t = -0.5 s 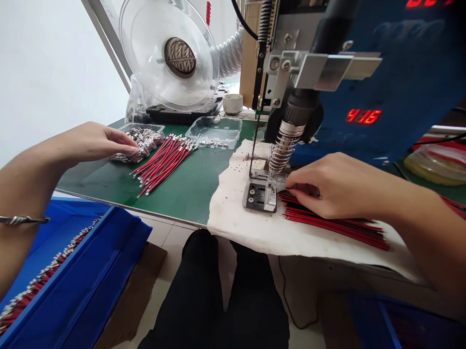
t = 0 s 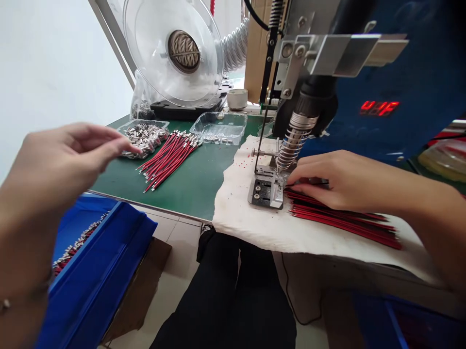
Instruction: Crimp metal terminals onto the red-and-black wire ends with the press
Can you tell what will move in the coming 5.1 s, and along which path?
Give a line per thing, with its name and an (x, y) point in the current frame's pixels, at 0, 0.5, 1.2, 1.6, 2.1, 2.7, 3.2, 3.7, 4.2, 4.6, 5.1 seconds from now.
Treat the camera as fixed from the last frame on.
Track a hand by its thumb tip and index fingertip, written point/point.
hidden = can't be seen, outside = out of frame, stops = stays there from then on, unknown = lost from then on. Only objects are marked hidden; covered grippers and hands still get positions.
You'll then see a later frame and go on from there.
small metal terminal: hidden (227, 173) (258, 167) (265, 173) (261, 172) (273, 177) stops
left hand: (139, 139)/(123, 142) (230, 163)/(231, 166) (262, 157)/(256, 170) (273, 173)/(262, 173) (264, 168)/(252, 160) (277, 176)/(266, 181) (282, 176)/(270, 181) stops
right hand: (292, 187)/(285, 194) (294, 179)/(291, 190) (286, 179)/(285, 190) (283, 181)/(284, 190) (284, 181)/(284, 191) (286, 182)/(288, 193) (287, 179)/(285, 190) stops

